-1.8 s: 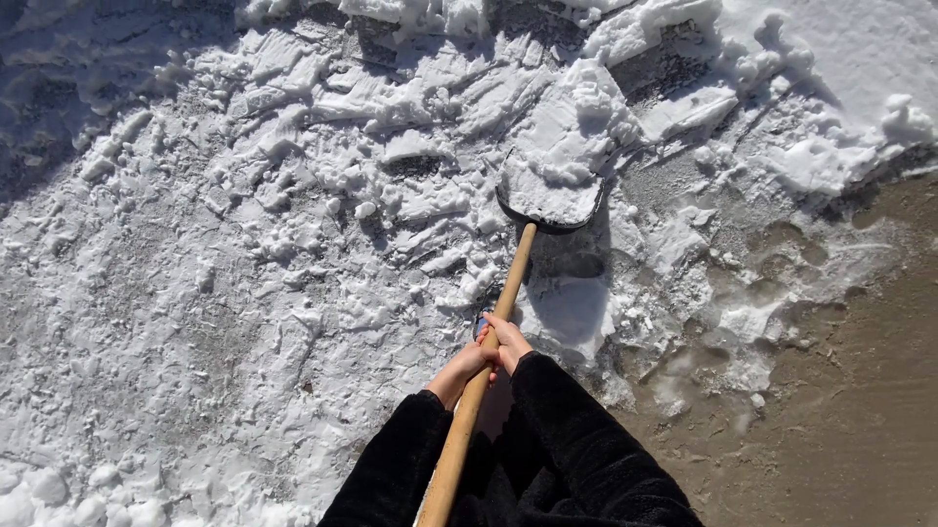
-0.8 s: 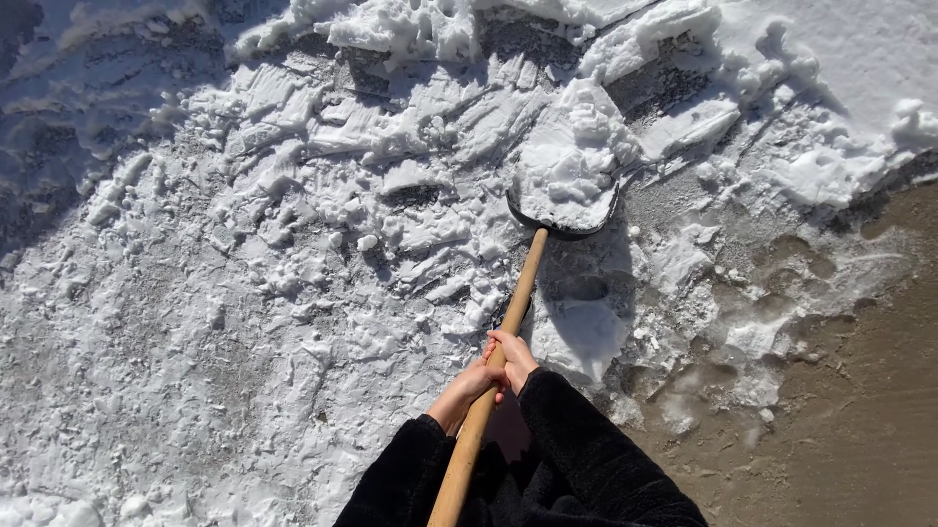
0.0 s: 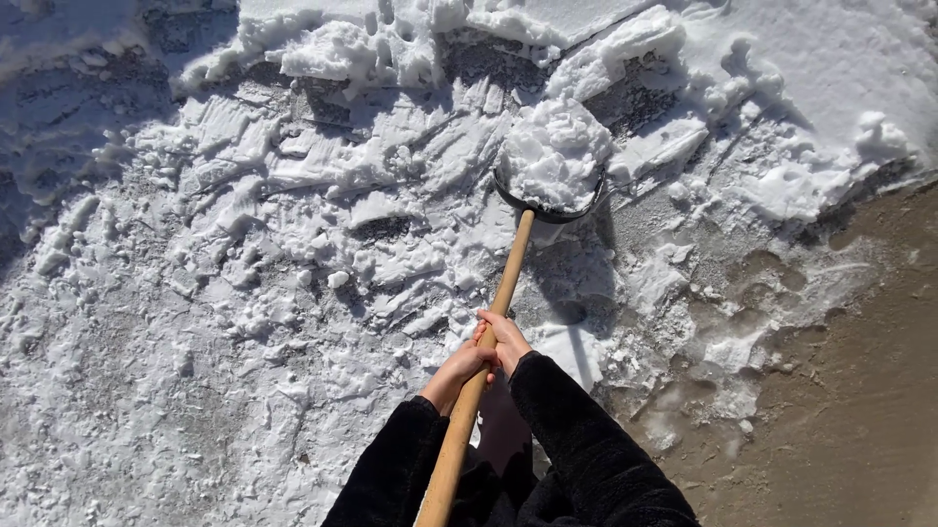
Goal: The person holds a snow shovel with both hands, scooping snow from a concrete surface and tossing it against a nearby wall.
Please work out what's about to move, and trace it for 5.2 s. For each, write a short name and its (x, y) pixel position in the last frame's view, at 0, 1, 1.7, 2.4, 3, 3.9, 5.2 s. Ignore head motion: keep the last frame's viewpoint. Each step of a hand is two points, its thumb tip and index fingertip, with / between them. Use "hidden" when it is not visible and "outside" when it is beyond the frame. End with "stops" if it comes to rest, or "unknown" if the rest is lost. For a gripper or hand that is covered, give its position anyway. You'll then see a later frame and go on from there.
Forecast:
snow shovel with wooden handle and black scoop: (516, 256) (527, 218) (582, 220) (625, 199) (561, 286) outside outside
left hand: (499, 365)/(496, 359) (519, 322)/(516, 323) (599, 323)/(581, 310) (694, 346)/(680, 334) (683, 436)/(659, 424) outside outside
right hand: (474, 311)/(488, 319) (496, 260)/(503, 272) (555, 276)/(570, 284) (607, 259)/(625, 270) (552, 327)/(568, 322) outside outside

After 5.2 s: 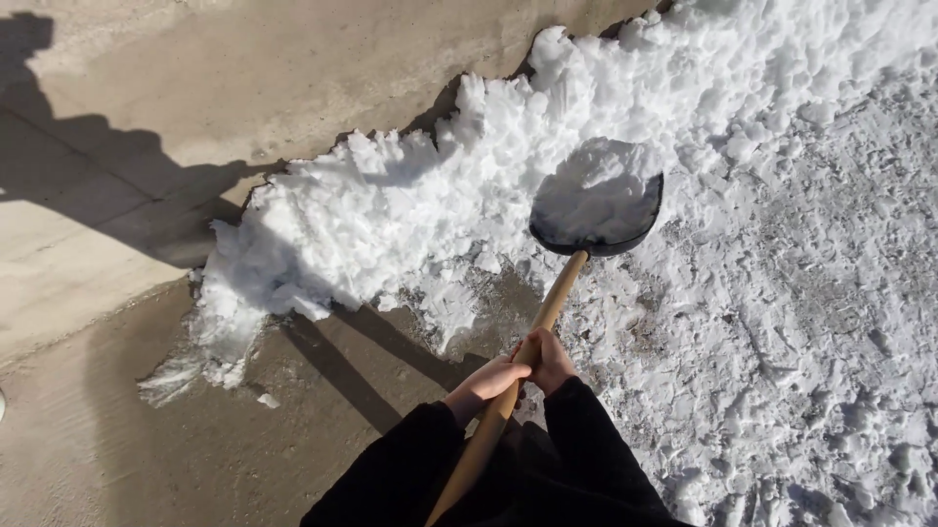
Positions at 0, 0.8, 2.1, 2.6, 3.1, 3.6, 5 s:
snow shovel with wooden handle and black scoop: (560, 291) (453, 185) (374, 142) (399, 153) (453, 210) (510, 306) outside
left hand: (528, 372)/(525, 379) (433, 253)/(440, 263) (341, 207)/(348, 226) (356, 216)/(361, 229) (399, 266)/(394, 278) (432, 339)/(430, 352) outside
right hand: (524, 334)/(525, 340) (433, 239)/(440, 245) (342, 199)/(369, 202) (363, 206)/(379, 212) (402, 246)/(403, 252) (447, 317)/(444, 325) outside

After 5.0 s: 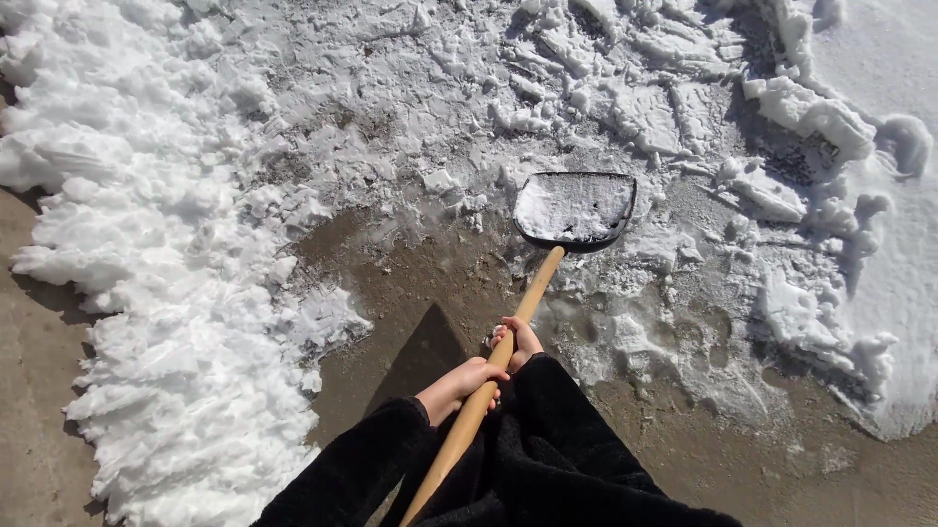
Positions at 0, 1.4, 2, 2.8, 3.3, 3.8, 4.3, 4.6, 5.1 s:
snow shovel with wooden handle and black scoop: (538, 285) (625, 317) (668, 263) (671, 199) (691, 169) (698, 133) (715, 90) (738, 60) (777, 23)
left hand: (509, 376)/(501, 376) (597, 417)/(588, 411) (672, 351)/(657, 346) (666, 276)/(656, 274) (682, 249)/(669, 249) (686, 193)/(674, 197) (707, 145)/(692, 149) (753, 97)/(737, 102) (813, 63)/(789, 73)
right hand: (499, 318)/(507, 327) (572, 355)/(575, 372) (621, 312)/(624, 324) (630, 243)/(632, 256) (645, 219)/(647, 234) (650, 177)/(650, 192) (667, 137)/(668, 152) (684, 118)/(685, 132) (730, 87)/(731, 104)

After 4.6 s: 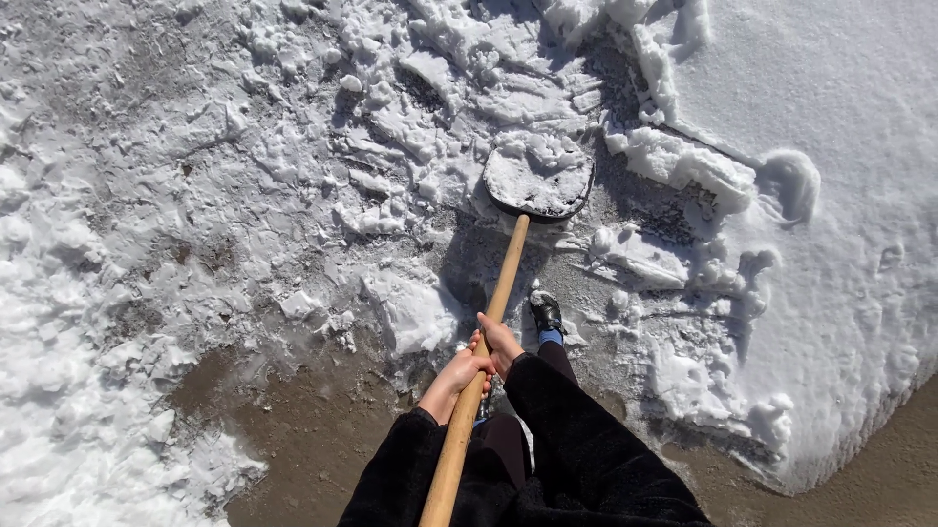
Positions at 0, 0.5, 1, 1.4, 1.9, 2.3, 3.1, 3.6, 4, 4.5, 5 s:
snow shovel with wooden handle and black scoop: (511, 259) (539, 226) (544, 200) (545, 182) (534, 127) (535, 71) outside outside outside outside outside
left hand: (496, 370)/(489, 360) (542, 350)/(531, 340) (559, 305)/(546, 305) (562, 286)/(548, 287) (533, 235)/(525, 236) (522, 170)/(515, 173) (570, 52)/(560, 60) outside/(578, 2) outside outside outside
right hand: (476, 314)/(483, 325) (504, 299)/(513, 311) (515, 273)/(523, 287) (515, 259)/(525, 273) (499, 204)/(507, 221) (499, 139)/(506, 157) (532, 66)/(539, 86) (543, 46)/(551, 64) (546, 25)/(553, 45) outside outside

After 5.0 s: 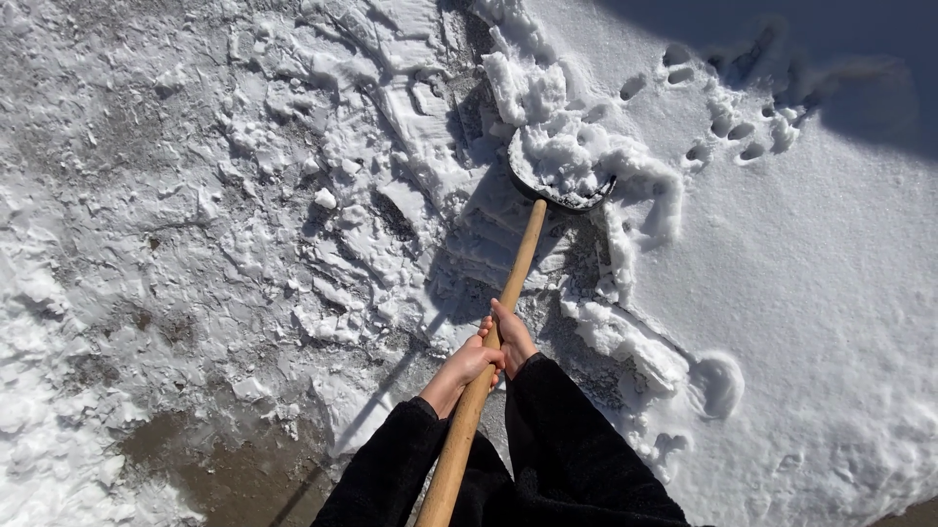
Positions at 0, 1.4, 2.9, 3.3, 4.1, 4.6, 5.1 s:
snow shovel with wooden handle and black scoop: (526, 250) (493, 240) (37, 475) outside outside outside outside
left hand: (505, 363)/(497, 350) (493, 456)/(478, 425) outside/(147, 511) outside/(94, 519) outside outside outside
right hand: (489, 301)/(494, 315) (489, 244)/(495, 266) (76, 509)/(103, 513) (13, 521)/(41, 520) outside outside outside

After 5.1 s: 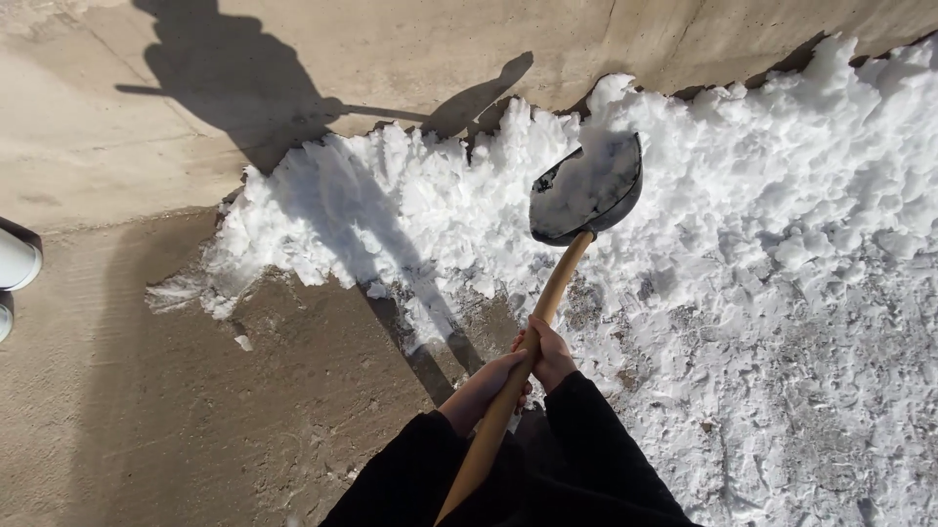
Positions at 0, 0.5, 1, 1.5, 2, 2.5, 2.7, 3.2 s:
snow shovel with wooden handle and black scoop: (560, 277) (554, 195) (553, 125) (533, 100) (541, 126) (564, 179) (569, 200) (591, 227)
left hand: (527, 351)/(528, 367) (523, 261)/(526, 276) (521, 191)/(524, 209) (495, 168)/(502, 187) (489, 188)/(498, 209) (499, 227)/(504, 246) (505, 244)/(503, 261) (530, 271)/(520, 278)
right hand: (530, 317)/(527, 329) (516, 246)/(522, 255) (514, 187)/(532, 190) (490, 160)/(517, 165) (491, 177)/(519, 183) (503, 217)/(526, 224) (508, 230)/(528, 238) (539, 251)/(562, 265)

